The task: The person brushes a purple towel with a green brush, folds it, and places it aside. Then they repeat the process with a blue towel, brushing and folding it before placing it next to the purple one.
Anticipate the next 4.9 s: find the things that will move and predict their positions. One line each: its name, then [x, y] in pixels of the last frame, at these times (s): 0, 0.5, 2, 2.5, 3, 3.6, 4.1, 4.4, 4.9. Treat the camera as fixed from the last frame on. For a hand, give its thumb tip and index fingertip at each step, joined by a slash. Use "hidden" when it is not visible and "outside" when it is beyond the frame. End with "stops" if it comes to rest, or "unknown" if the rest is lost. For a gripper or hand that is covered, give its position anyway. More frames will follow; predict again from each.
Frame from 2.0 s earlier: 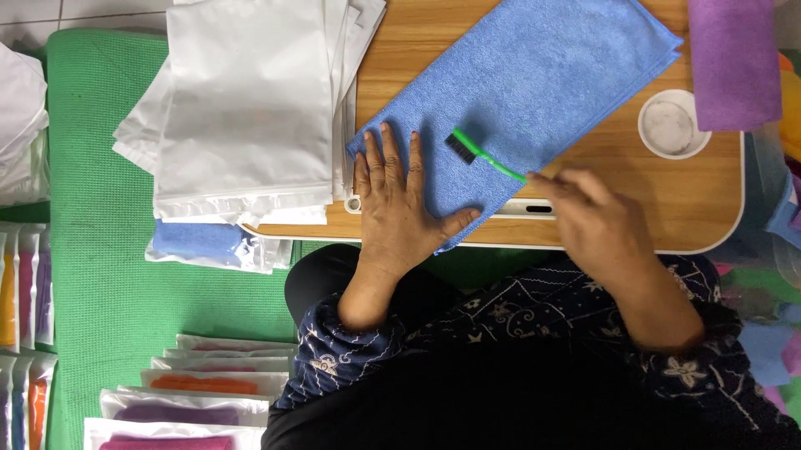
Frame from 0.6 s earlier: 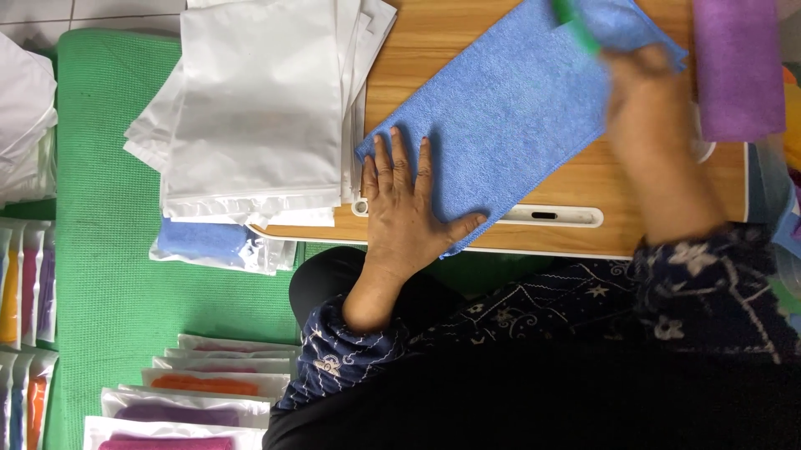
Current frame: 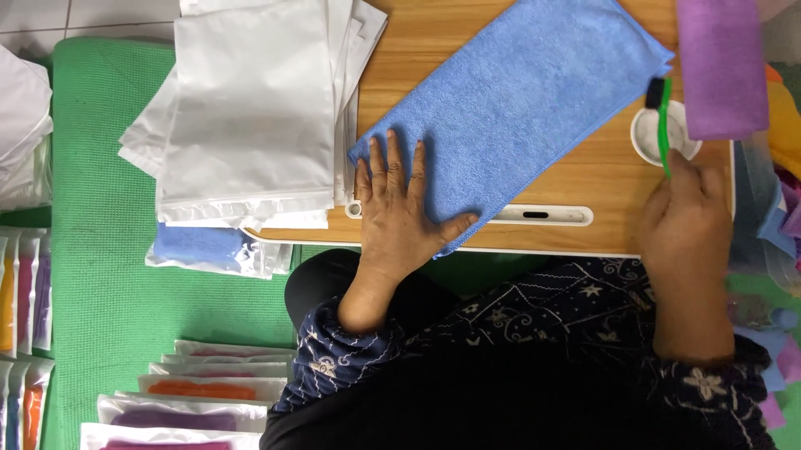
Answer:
blue microfiber towel: [511, 110] [510, 109] [503, 133] [513, 107] stops
green brush with black bristles: [665, 145] [677, 153] hidden [678, 146] [676, 156] [582, 170] [529, 180] [612, 104] [572, 102]
left hand: [477, 217]/[423, 140] [454, 257]/[458, 231] [362, 179]/[355, 166] [370, 168]/[376, 145] [478, 205]/[448, 149] [488, 215]/[446, 151] [488, 215]/[442, 148] stops
right hand: [672, 186]/[671, 145] [667, 193]/[671, 165] outside outside/[654, 3] [674, 178]/[676, 143] [602, 200]/[583, 168] [575, 198]/[531, 169] [621, 158]/[597, 109] [595, 137]/[577, 102]

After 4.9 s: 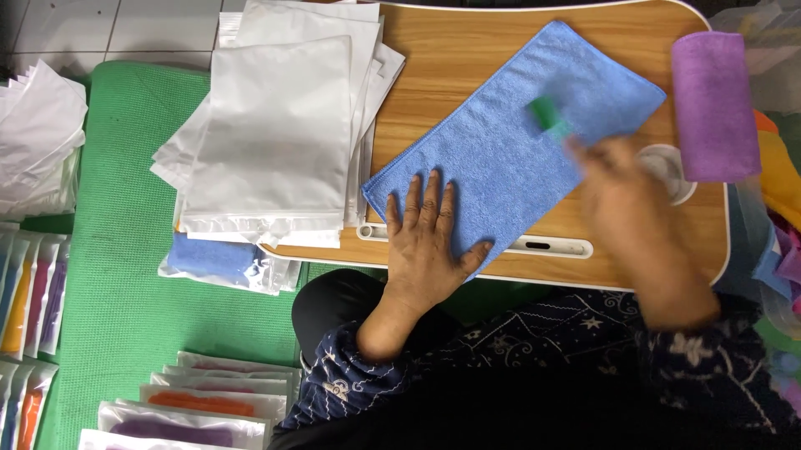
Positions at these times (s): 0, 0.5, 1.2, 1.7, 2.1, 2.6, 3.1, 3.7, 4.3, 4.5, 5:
blue microfiber towel: [514, 150] [514, 150] [513, 153] [499, 154] [506, 183] [511, 153] [522, 147] stops
green brush with black bristles: [572, 145] [532, 137] [651, 196] [661, 201] stops
left hand: [490, 244]/[449, 184] [489, 243]/[450, 182] [489, 187]/[473, 152] [479, 179]/[456, 140] [494, 268]/[496, 231] [446, 199]/[439, 145] [458, 189]/[473, 145] [474, 182]/[468, 136] [467, 176]/[465, 136] [468, 176]/[470, 140] [464, 169]/[468, 134]
right hand: [594, 178]/[577, 145] [561, 172]/[525, 133] [653, 217]/[655, 176] [482, 287]/[472, 253] [522, 299]/[509, 292] [559, 208]/[585, 163] [574, 196]/[571, 166] [566, 191]/[574, 158] [547, 181]/[549, 148] [560, 162]/[561, 129] [509, 184]/[509, 143]

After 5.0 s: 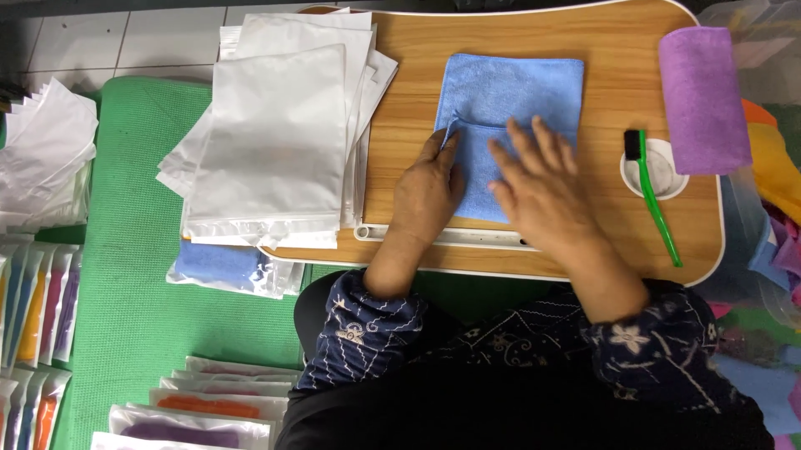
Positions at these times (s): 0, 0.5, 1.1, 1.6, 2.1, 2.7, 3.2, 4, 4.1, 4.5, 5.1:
blue microfiber towel: [509, 140] [492, 144] [494, 148] [495, 146] [491, 148] [497, 138] [490, 140] [489, 139] [490, 137] [491, 142] [486, 167]
left hand: [455, 169]/[458, 135] [436, 169]/[442, 138] [524, 187]/[512, 144] [508, 154]/[498, 117] [456, 143]/[445, 125] [459, 129]/[455, 94] [516, 177]/[500, 132] [553, 186]/[536, 137] [536, 173]/[515, 124] [492, 123]/[481, 92] [426, 94]/[442, 97]
right hand: [498, 182]/[497, 142] [484, 199]/[485, 158] [552, 99]/[578, 52] [554, 101]/[588, 51] [530, 152]/[537, 139] [532, 135]/[536, 125] [537, 123]/[543, 104] [546, 102]/[574, 65] [544, 104]/[572, 65] [558, 105]/[555, 95] [547, 113]/[542, 135]

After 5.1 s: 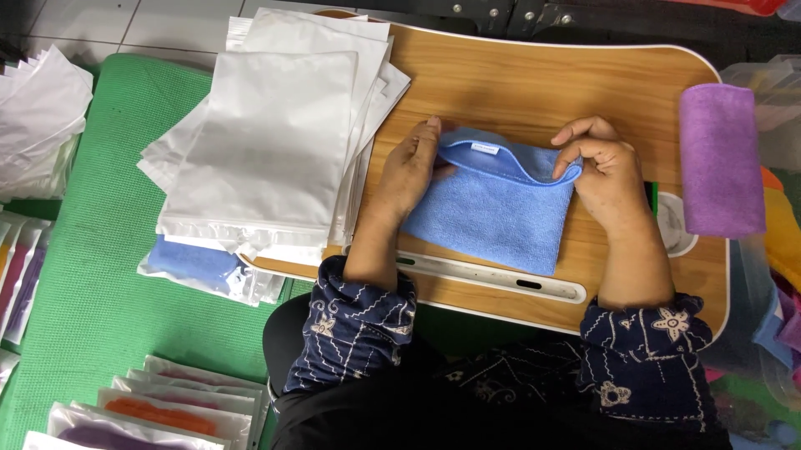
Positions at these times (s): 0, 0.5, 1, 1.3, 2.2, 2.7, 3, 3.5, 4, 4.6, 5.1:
blue microfiber towel: [491, 200] [489, 196] [489, 196] [489, 196] [503, 179] [509, 178] [506, 184] [512, 190] [593, 182] [595, 148] [658, 164]
green brush with black bristles: [655, 206] [655, 206] [655, 206] [655, 206] [655, 206] [655, 206] [655, 206] [655, 206] [655, 206] [666, 252] outside
left hand: [436, 116]/[453, 121] [441, 154]/[445, 138] [430, 160]/[444, 135] [422, 154]/[440, 138] [436, 150]/[429, 121] [456, 206]/[448, 184] [456, 196]/[445, 180] [458, 208]/[439, 170] [591, 168]/[533, 103] [589, 133]/[556, 77] [644, 150]/[630, 94]
right hand: [560, 151]/[552, 174] [568, 171]/[540, 185] [540, 185]/[546, 173] [539, 185]/[550, 139] [562, 160]/[570, 143] [562, 159]/[573, 164] [555, 187]/[559, 152] [552, 196]/[564, 164] [603, 241]/[613, 225] [664, 269]/[670, 242] [799, 238]/outside

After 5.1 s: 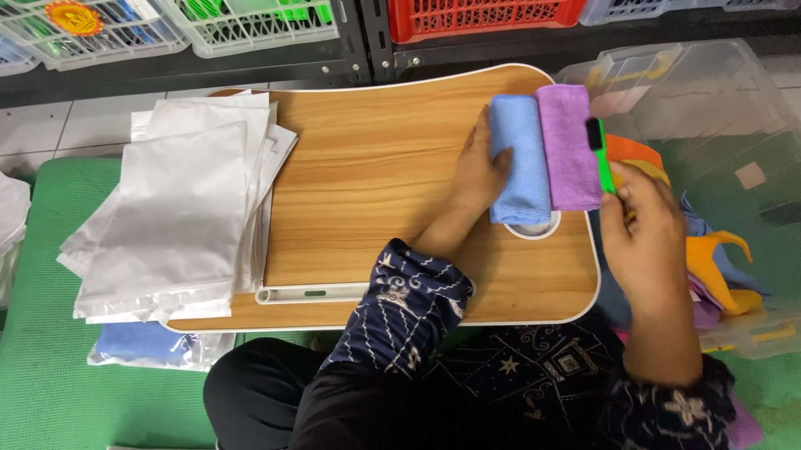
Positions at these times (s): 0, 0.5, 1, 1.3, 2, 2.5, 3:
blue microfiber towel: [519, 159] [516, 159] [504, 159] [504, 159] [502, 160] [506, 153] [456, 159]
green brush with black bristles: [607, 181] [551, 157] [536, 174] stops
white plastic zip pouch: [168, 220] [168, 220] [168, 220] [168, 220] [180, 224] [186, 220] [309, 185]
left hand: [506, 150]/[482, 107] [543, 174]/[523, 135] [361, 236]/[363, 192] [191, 321]/[173, 267] [199, 294]/[197, 275] [210, 292]/[213, 274] [344, 246]/[345, 246]
right hand: [611, 197]/[607, 164] [555, 167]/[549, 143] [480, 184]/[476, 164] [363, 243]/[353, 224] [469, 196]/[482, 167] [498, 190]/[491, 155] [488, 183]/[468, 146]

